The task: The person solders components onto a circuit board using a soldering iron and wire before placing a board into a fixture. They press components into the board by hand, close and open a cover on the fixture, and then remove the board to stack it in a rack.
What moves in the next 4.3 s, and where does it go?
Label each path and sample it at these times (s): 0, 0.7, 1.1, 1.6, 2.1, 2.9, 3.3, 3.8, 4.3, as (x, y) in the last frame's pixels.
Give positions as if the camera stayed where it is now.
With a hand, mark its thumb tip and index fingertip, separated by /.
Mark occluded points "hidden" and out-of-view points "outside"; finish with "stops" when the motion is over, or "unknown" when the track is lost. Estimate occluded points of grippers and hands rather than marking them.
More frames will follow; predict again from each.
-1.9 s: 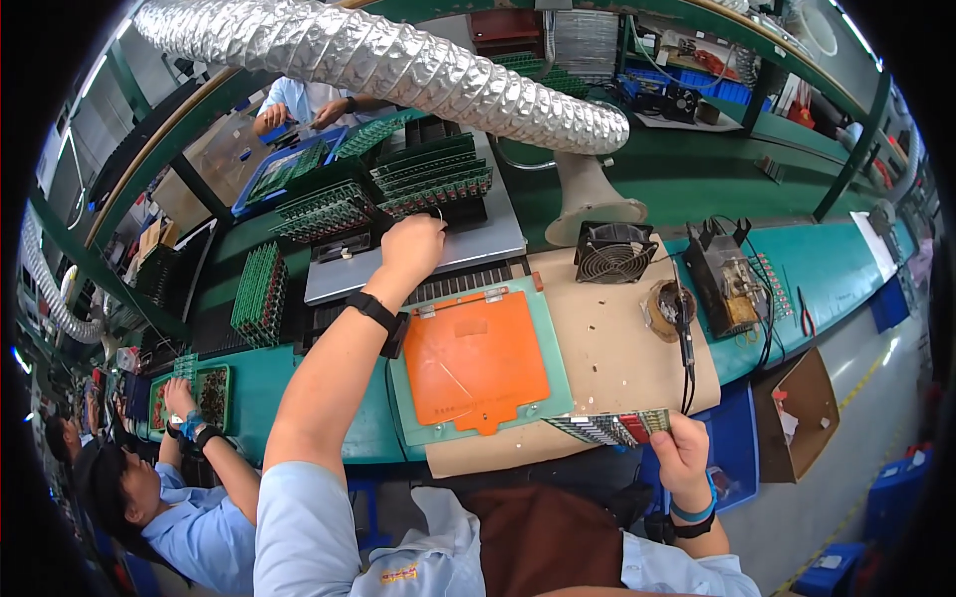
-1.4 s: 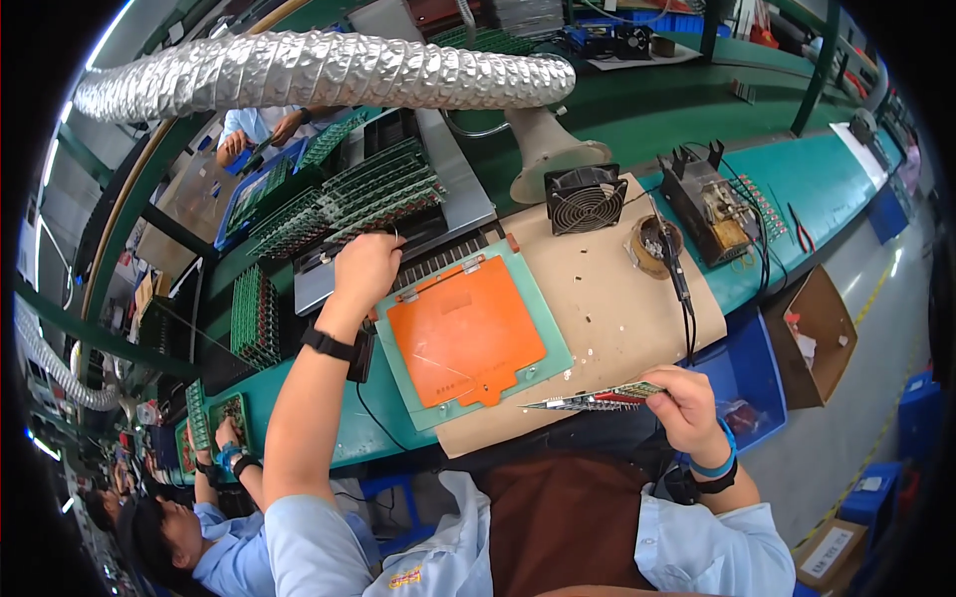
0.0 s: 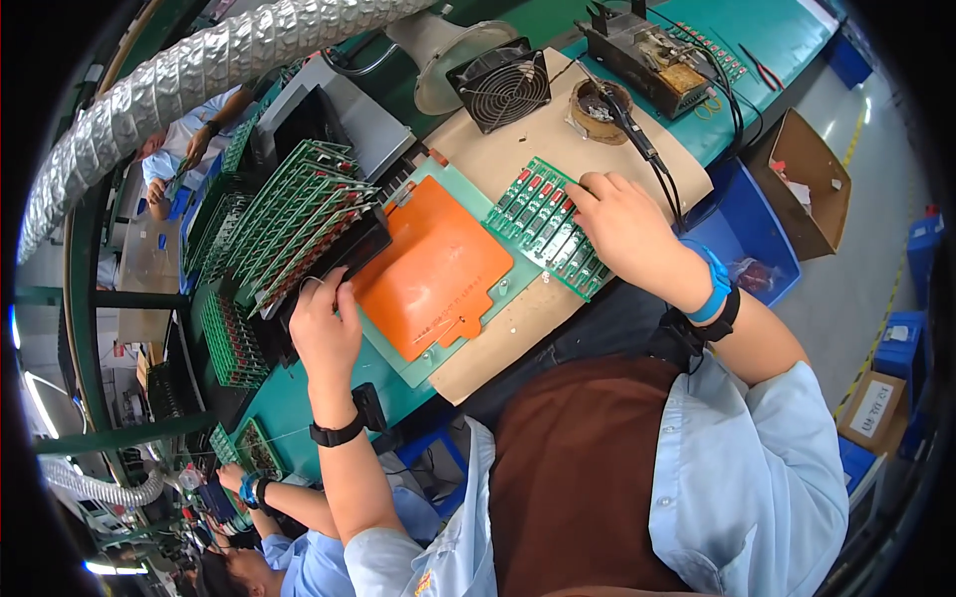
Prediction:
black slotted rack of circuit boards: (311, 209) (330, 209) (353, 209) (369, 213) (432, 211) (493, 325) (495, 355) (434, 340) (382, 347)
green circuit board panel: (553, 227) (530, 248) stops
thin silver solder wire: (311, 281) (334, 261) (384, 269) (399, 326) (319, 388) (386, 486) (428, 481) (444, 485) (448, 472)
left hand: (340, 286)/(339, 271) (375, 272)/(374, 256) (414, 288)/(410, 270) (436, 337)/(430, 316) (358, 370)/(353, 357) (263, 423)/(297, 392) (315, 470)/(330, 442) (356, 507)/(357, 472) (360, 514)/(350, 477)
right hand: (588, 223)/(570, 183) (396, 251)/(384, 263) (405, 227)/(380, 228) (427, 244)/(407, 236) (544, 228)/(514, 226) (709, 241)/(660, 248) (722, 218)/(672, 227) (594, 136)/(523, 165) (564, 129)/(464, 184)

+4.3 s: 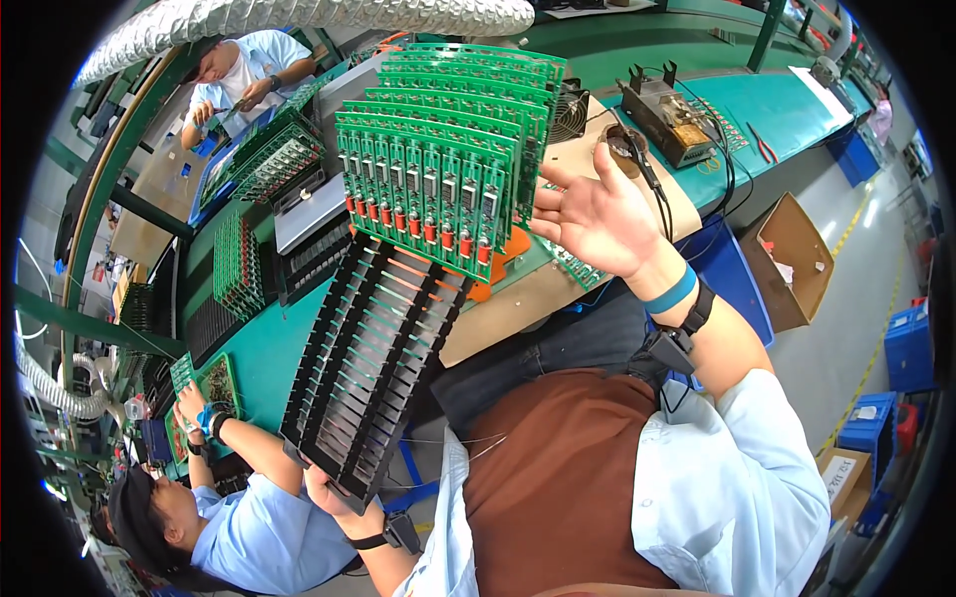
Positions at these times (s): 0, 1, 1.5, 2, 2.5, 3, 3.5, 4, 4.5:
black slotted rack of circuit boards: (408, 276) (371, 231) (375, 216) (375, 195) (400, 177) (400, 150) (385, 131) (379, 119) (398, 112)
green circuit board panel: (571, 261) (571, 261) (571, 261) (571, 261) (571, 261) (571, 261) (571, 261) (571, 261) (564, 214)
thin silver solder wire: (418, 443) (429, 421) (442, 380) (458, 378) (401, 412) (379, 266) (361, 205) (353, 184) (346, 166)
left hand: (317, 466)/(317, 425) (339, 399)/(336, 390) (365, 355)/(363, 355) (405, 310)/(419, 298) (393, 361)/(374, 322) (421, 280)/(402, 233) (400, 232)/(385, 207) (388, 200)/(378, 175) (384, 189)/(375, 165)
right hand: (599, 140)/(518, 161) (640, 179)/(564, 195) (572, 224)/(517, 245) (488, 297)/(461, 257) (515, 266)/(492, 219) (491, 189)/(482, 172) (540, 220)/(528, 183) (599, 245)/(600, 191) (570, 280)/(586, 190)

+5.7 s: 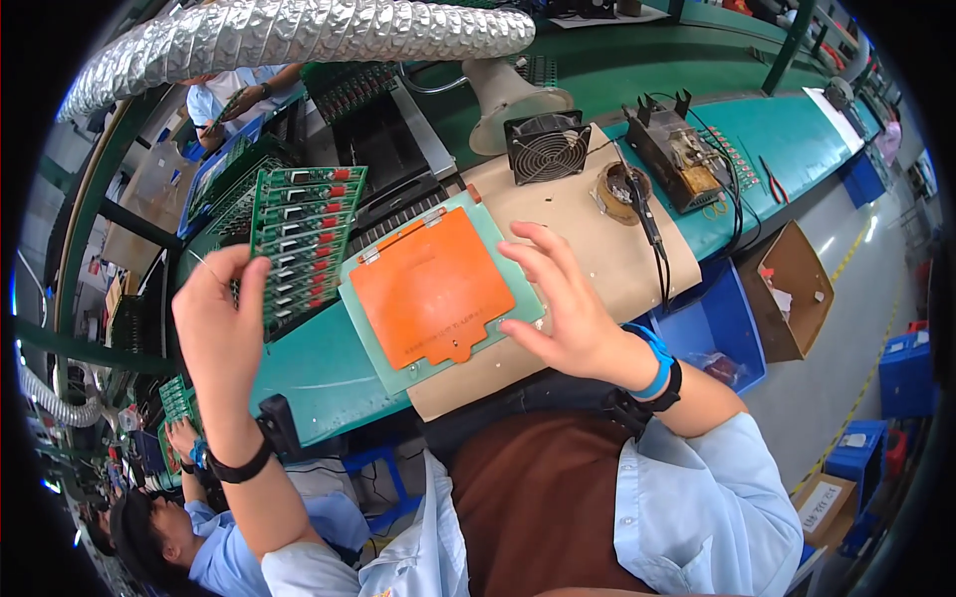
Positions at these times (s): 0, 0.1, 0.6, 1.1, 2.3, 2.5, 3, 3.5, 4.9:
green circuit board panel: (303, 242) (295, 229) (328, 121) (344, 103) (350, 108) (344, 106) (346, 96) stops
thin silver solder wire: (199, 258) (192, 232) (272, 106) (357, 227) (360, 226) (355, 230) (238, 163) (323, 226) (185, 348)
left hand: (261, 260)/(251, 258) (251, 237)/(242, 232) (295, 110)/(297, 110) (323, 77)/(308, 61) (325, 80)/(309, 73) (319, 100)/(308, 86) (289, 187)/(284, 154) (349, 247)/(340, 212) (194, 346)/(187, 338)
right hand: (510, 328)/(503, 246) (531, 319)/(527, 246) (568, 301)/(565, 246) (568, 302)/(562, 258) (567, 305)/(558, 263) (566, 305)/(556, 263) (567, 298)/(558, 261) (569, 291)/(560, 259) (579, 291)/(567, 265)

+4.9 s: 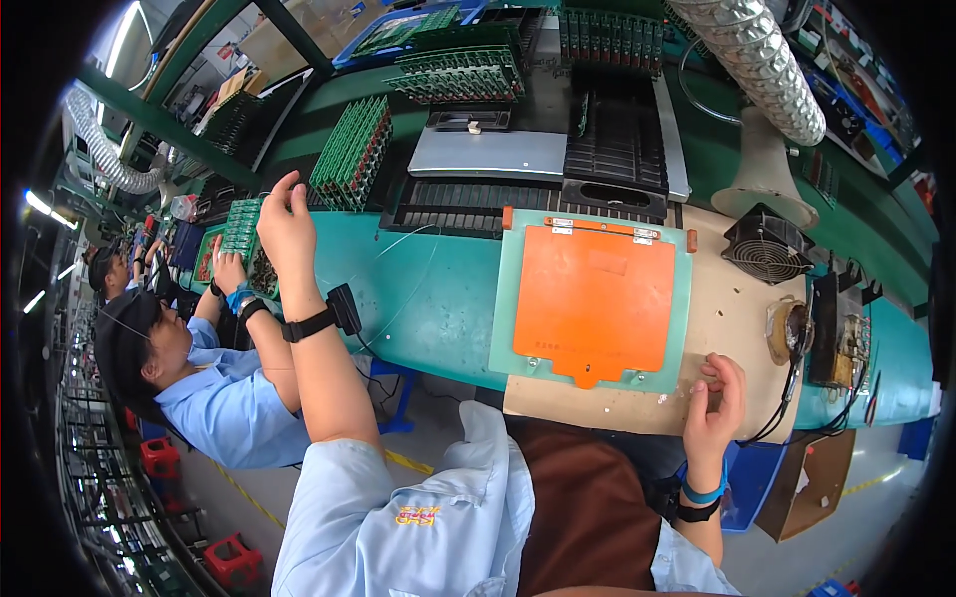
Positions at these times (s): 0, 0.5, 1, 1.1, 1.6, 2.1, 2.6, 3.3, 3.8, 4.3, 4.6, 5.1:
green circuit board panel: hidden hidden (317, 145) (310, 148) (297, 149) (495, 292) (560, 384) (650, 348) (715, 349) (782, 372) (751, 369) (628, 320)
orange hinged fixture cover: (595, 300) (595, 300) (595, 300) (595, 300) (595, 300) (595, 300) (595, 300) (595, 300) (596, 297) (622, 288) (634, 224) (612, 193)
thin silver solder wire: (284, 182) (289, 179) (260, 188) (251, 191) (260, 261) (302, 403) (384, 445) (468, 372) (542, 375) (464, 327) (482, 208) (470, 136)
left hand: (296, 186)/(293, 172) (319, 174)/(314, 173) (292, 179)/(290, 179) (282, 180)/(280, 179) (255, 214)/(250, 213) (376, 339)/(365, 341) (461, 403)/(470, 420) (527, 382)/(544, 372) (568, 384)/(584, 374) (575, 333)/(580, 312) (577, 210)/(582, 183) (526, 154)/(547, 128)
right hand: (703, 384)/(712, 358) (710, 384)/(719, 358) (701, 381)/(707, 357) (701, 381)/(706, 359) (702, 384)/(706, 367) (666, 408)/(663, 389) (656, 414)/(617, 420) (714, 410)/(690, 411) (764, 416)/(743, 415) (804, 453)/(786, 445) (787, 448)/(767, 442) (694, 379)/(667, 380)

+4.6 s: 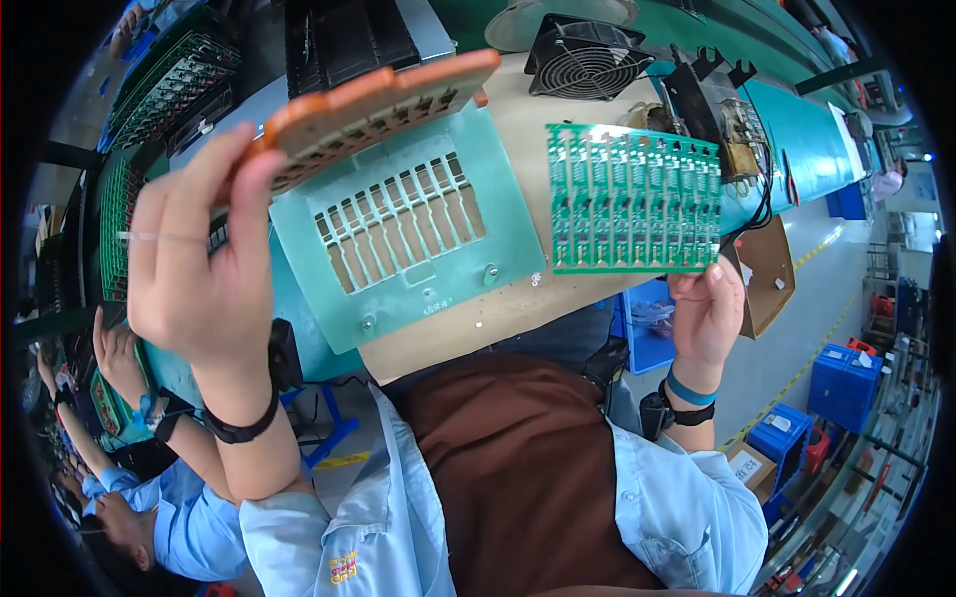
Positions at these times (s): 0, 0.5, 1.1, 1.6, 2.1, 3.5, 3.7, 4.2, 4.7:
green circuit board panel: (633, 200) (452, 216) (414, 211) (414, 213) (413, 212) (409, 213) stops
orange hinged fixture cover: (373, 113) (345, 98) (336, 105) (329, 104) (325, 100) (332, 96) (333, 96) (332, 92) (337, 99)
thin silver solder wire: (161, 237) (152, 158) (178, 149) (179, 158) (167, 177) (156, 208) (154, 216) stops
left hand: (276, 149)/(249, 120) (219, 127)/(220, 87) (226, 146)/(227, 100) (233, 148)/(235, 109) (242, 133)/(249, 92) (220, 147)/(225, 116) (217, 152)/(223, 120) (214, 157)/(219, 126) (220, 160)/(225, 130)
right hand: (722, 269)/(694, 271) (565, 244)/(534, 259) (513, 237)/(489, 256) (508, 249)/(493, 266) (495, 255)/(504, 247) (496, 253)/(529, 257) (496, 254)/(531, 257) (492, 233)/(495, 202) (489, 187)/(493, 185)

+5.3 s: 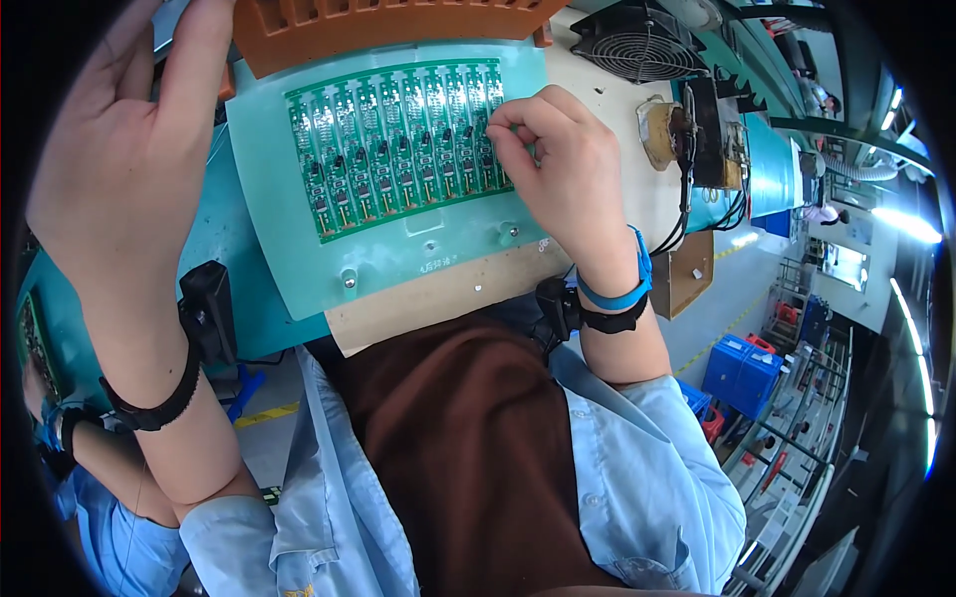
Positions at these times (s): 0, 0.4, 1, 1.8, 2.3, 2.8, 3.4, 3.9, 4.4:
orange hinged fixture cover: (391, 22) (399, 14) (406, 9) (397, 12) (399, 14) (399, 11) (383, 14) stops
left hand: (148, 68)/(160, 23) (161, 50)/(177, 5) (223, 11)/outside (187, 27)/outside (185, 17)/outside unknown
right hand: (504, 133)/(503, 127) (499, 130)/(498, 124) (470, 136)/(470, 130) (434, 136)/(435, 132) (441, 132)/(439, 125) (435, 135)/(436, 131) (403, 141)/(400, 136) (387, 146)/(387, 139) (375, 150)/(375, 146)

